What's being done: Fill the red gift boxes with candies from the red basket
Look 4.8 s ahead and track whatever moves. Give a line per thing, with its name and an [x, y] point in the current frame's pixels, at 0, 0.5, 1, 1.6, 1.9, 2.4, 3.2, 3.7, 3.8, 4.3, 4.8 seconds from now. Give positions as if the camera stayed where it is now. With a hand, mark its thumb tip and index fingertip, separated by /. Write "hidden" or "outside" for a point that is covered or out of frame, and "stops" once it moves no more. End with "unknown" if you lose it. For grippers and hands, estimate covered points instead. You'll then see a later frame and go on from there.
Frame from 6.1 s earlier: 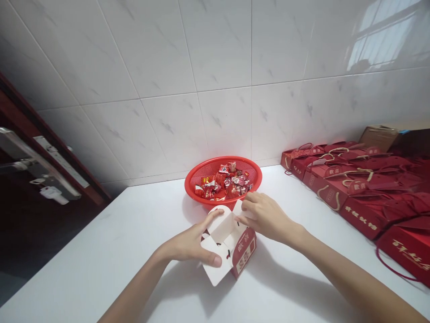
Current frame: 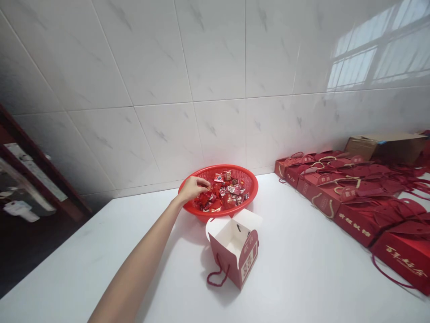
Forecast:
red and gold candy packet: hidden hidden [233, 165] [234, 165] [236, 165] [239, 163] stops
left hand: [207, 190]/[211, 188] [218, 181]/[218, 178] [218, 180]/[221, 181] [206, 200]/[210, 200] [211, 197]/[211, 195] [218, 180]/[218, 170] [221, 181]/[221, 184] [220, 184]/[219, 184] [218, 182]/[216, 182] [226, 195]/[232, 189] [225, 192]/[226, 192]

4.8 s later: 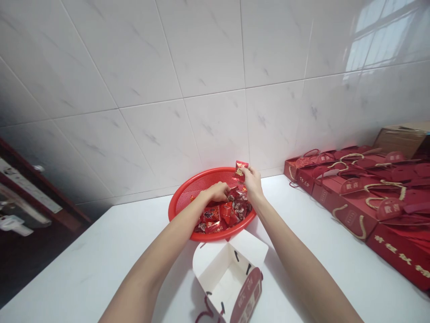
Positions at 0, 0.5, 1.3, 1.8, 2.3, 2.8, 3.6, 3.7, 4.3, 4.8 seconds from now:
white and red candy packet: hidden hidden hidden hidden hidden hidden [227, 176] [226, 172] [223, 171] [226, 189]
left hand: [226, 201]/[227, 201] [232, 183]/[226, 185] [220, 186]/[209, 191] [226, 181]/[221, 189] [229, 207]/[232, 202] [228, 187]/[230, 189] [230, 189]/[235, 180] [225, 186]/[229, 176] [226, 175]/[222, 174] [221, 180]/[212, 183]

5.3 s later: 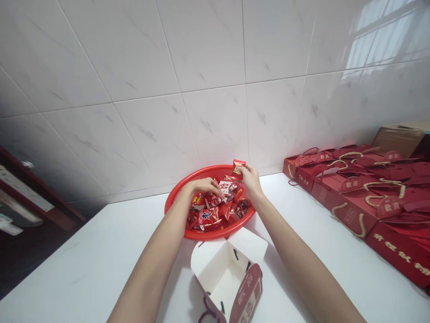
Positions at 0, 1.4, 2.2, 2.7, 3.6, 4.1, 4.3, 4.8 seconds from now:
red and gold candy packet: [239, 167] [239, 167] [239, 167] [238, 167] [232, 176] [231, 176] [231, 176] [242, 167]
white and red candy packet: [226, 188] [226, 188] [234, 192] [236, 192] [219, 183] stops
left hand: [222, 199]/[219, 196] [224, 184]/[221, 185] [228, 196]/[233, 188] [232, 196]/[233, 192] [226, 165]/[224, 162] [228, 167]/[227, 169] [227, 166]/[226, 169] [234, 195]/[233, 194]
right hand: [237, 167]/[237, 168] [237, 168]/[237, 167] [237, 168]/[237, 167] [237, 168]/[237, 168] [229, 174]/[231, 177] [229, 174]/[229, 178] [228, 173]/[229, 178] [241, 168]/[242, 171]

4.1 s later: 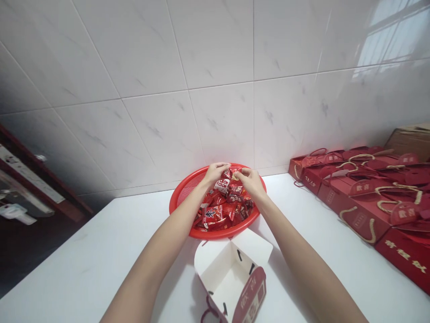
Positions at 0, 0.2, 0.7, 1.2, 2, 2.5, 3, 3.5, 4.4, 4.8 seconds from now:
red and gold candy packet: [236, 175] [236, 175] [247, 166] [246, 166] [246, 167] [258, 174] [285, 244] [284, 243] [283, 248] [283, 248]
left hand: [233, 166]/[232, 168] [232, 165]/[231, 167] [239, 194]/[237, 193] [238, 214]/[244, 203] [236, 219]/[241, 212] [220, 186]/[220, 182] [212, 199]/[213, 194] [215, 211]/[213, 208] [215, 216]/[218, 206] [217, 209]/[219, 203]
right hand: [234, 172]/[234, 176] [234, 172]/[235, 177] [247, 167]/[247, 170] [246, 166]/[245, 169] [246, 166]/[245, 168] [259, 171]/[258, 174] [285, 237]/[287, 241] [285, 239]/[286, 243] [285, 242]/[287, 249] [283, 242]/[288, 250]

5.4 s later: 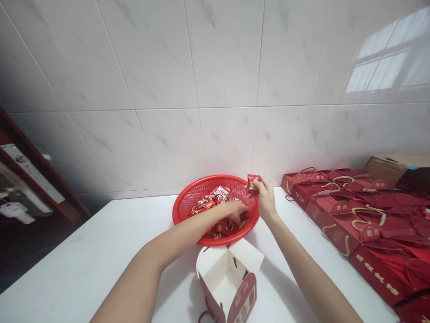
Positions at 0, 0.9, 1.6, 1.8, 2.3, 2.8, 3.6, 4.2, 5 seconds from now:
red and gold candy packet: [253, 183] [238, 187] [239, 185] [239, 186] [244, 183] [244, 183] [244, 182] [245, 181] [250, 182]
right hand: [253, 180]/[252, 183] [236, 187]/[238, 188] [237, 186]/[237, 185] [236, 187]/[236, 186] [241, 184]/[241, 183] [241, 183]/[242, 182] [241, 183]/[243, 183] [242, 181]/[246, 182] [247, 179]/[249, 180]

